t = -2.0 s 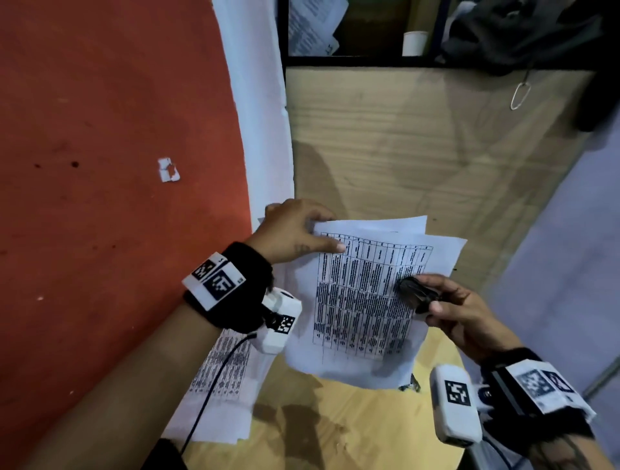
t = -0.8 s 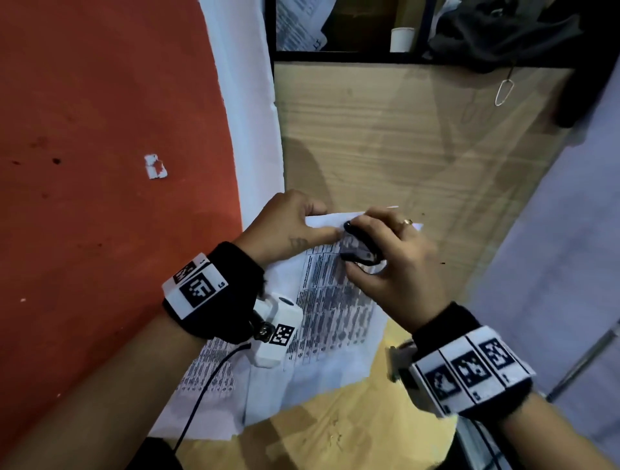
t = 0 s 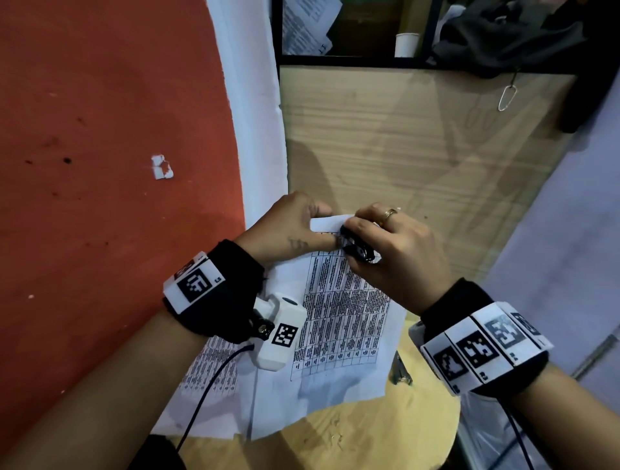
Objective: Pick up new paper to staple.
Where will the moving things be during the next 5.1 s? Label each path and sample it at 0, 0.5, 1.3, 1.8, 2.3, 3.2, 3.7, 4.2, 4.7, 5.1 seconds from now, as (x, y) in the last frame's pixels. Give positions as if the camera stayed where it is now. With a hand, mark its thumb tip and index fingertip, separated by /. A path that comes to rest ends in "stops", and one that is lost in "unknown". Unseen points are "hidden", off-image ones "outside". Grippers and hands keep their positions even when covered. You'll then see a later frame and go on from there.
few printed paper sheets: (331, 320) (330, 315) (327, 290) (319, 287) (325, 303) (350, 305) (354, 308) (345, 299) (349, 304) (345, 305)
small black staple remover: (357, 245) (360, 238) (364, 230) (379, 253) (364, 257) (387, 249) (392, 247) (360, 245) stops
left hand: (347, 241)/(334, 240) (345, 236)/(346, 231) (346, 215)/(334, 219) (329, 222)/(314, 228) (344, 251)/(339, 243) (339, 245)/(331, 244) (341, 246)/(325, 245) (346, 246)/(343, 223) (345, 245)/(343, 221) (342, 248)/(343, 222)
right hand: (350, 247)/(347, 229) (341, 239)/(344, 223) (348, 232)/(350, 214) (362, 258)/(369, 245) (349, 285)/(343, 248) (368, 277)/(364, 238) (372, 272)/(371, 233) (354, 253)/(348, 224) (350, 253)/(343, 229) (351, 249)/(347, 232)

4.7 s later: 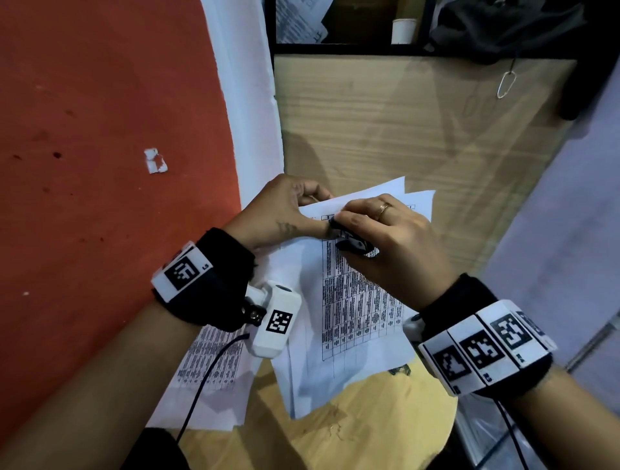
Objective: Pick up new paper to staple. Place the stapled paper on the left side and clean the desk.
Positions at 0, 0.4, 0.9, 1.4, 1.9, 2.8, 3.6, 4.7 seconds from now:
few printed paper sheets: (344, 296) (340, 298) (334, 302) (344, 287) (314, 276) (346, 273) (217, 326) (211, 352)
small black staple remover: (353, 239) (354, 239) (356, 235) (363, 231) (400, 243) (394, 263) (391, 346) hidden
left hand: (340, 236)/(337, 212) (336, 240)/(337, 213) (336, 234)/(340, 210) (345, 226)/(338, 207) (303, 224)/(297, 213) (273, 232)/(263, 229) (180, 312)/(176, 301) (238, 387)/(226, 355)
right hand: (344, 244)/(337, 221) (345, 240)/(341, 223) (340, 238)/(339, 218) (342, 238)/(346, 216) (376, 249)/(384, 231) (406, 276)/(386, 252) (386, 334)/(384, 337) (292, 331)/(294, 318)

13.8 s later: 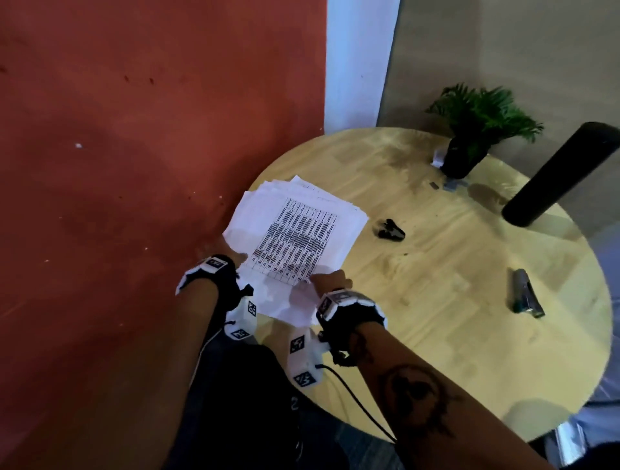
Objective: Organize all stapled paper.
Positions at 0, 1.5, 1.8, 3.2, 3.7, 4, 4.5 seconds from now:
thick stack of printed paper: (293, 247) (301, 250) (297, 252) (473, 203) (436, 242) (440, 260) (441, 253)
left hand: (248, 257)/(219, 236) (268, 260)/(249, 255) (269, 246)/(250, 252) (394, 253)/(399, 232) (382, 246)/(376, 224) (395, 282)/(374, 257) (401, 274)/(384, 248)
right hand: (313, 277)/(324, 275) (328, 249)/(331, 250) (319, 254)/(325, 252) (512, 281)/(526, 277) (488, 286)/(490, 272) (461, 317)/(477, 305) (465, 308)/(486, 274)

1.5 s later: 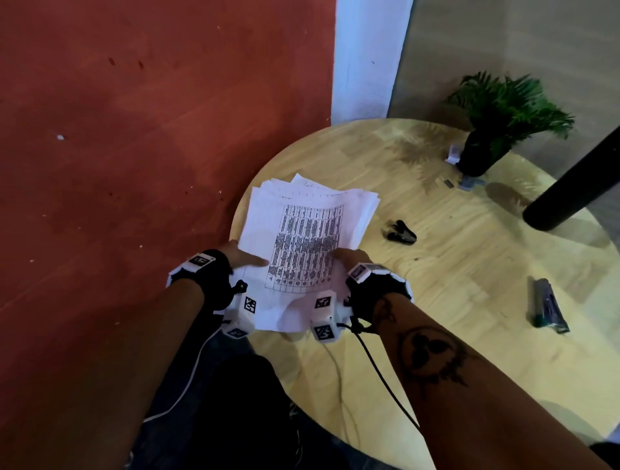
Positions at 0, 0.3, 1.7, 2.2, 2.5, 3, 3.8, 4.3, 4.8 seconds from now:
thick stack of printed paper: (304, 252) (300, 254) (504, 214) (455, 254) (459, 273) (461, 266) (487, 305) (507, 318) (479, 281)
left hand: (269, 262)/(249, 254) (269, 249)/(250, 253) (409, 268)/(415, 245) (394, 258)/(389, 234) (408, 298)/(384, 268) (415, 292)/(396, 259) (433, 175)/(374, 170) (440, 258)/(355, 197) (421, 272)/(391, 230)
right hand: (333, 253)/(336, 253) (323, 258)/(330, 256) (546, 306)/(562, 301) (512, 304)/(516, 288) (480, 337)/(498, 322) (484, 326)/(510, 289) outside outside (537, 293)/(592, 285)

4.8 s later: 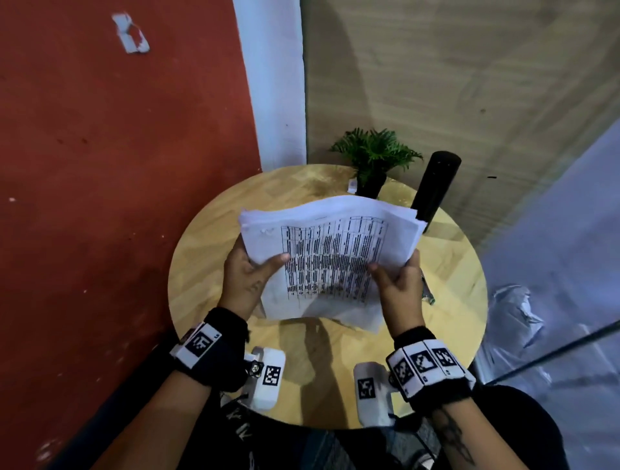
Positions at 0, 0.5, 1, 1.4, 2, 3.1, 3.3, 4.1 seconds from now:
thick stack of printed paper: (329, 260) (326, 279) (322, 270) (317, 275) (321, 274) (316, 274) stops
left hand: (289, 258)/(273, 235) (294, 245)/(264, 233) (288, 256)/(264, 239) (266, 213)/(255, 219) (281, 215)/(262, 227) (278, 254)/(254, 232) (267, 219)/(253, 227) (283, 267)/(261, 249)
right hand: (368, 263)/(390, 250) (357, 281)/(381, 259) (369, 271)/(399, 240) (374, 267)/(369, 222) (372, 264)/(371, 225) (363, 275)/(382, 241) (361, 266)/(388, 227) (354, 289)/(366, 269)

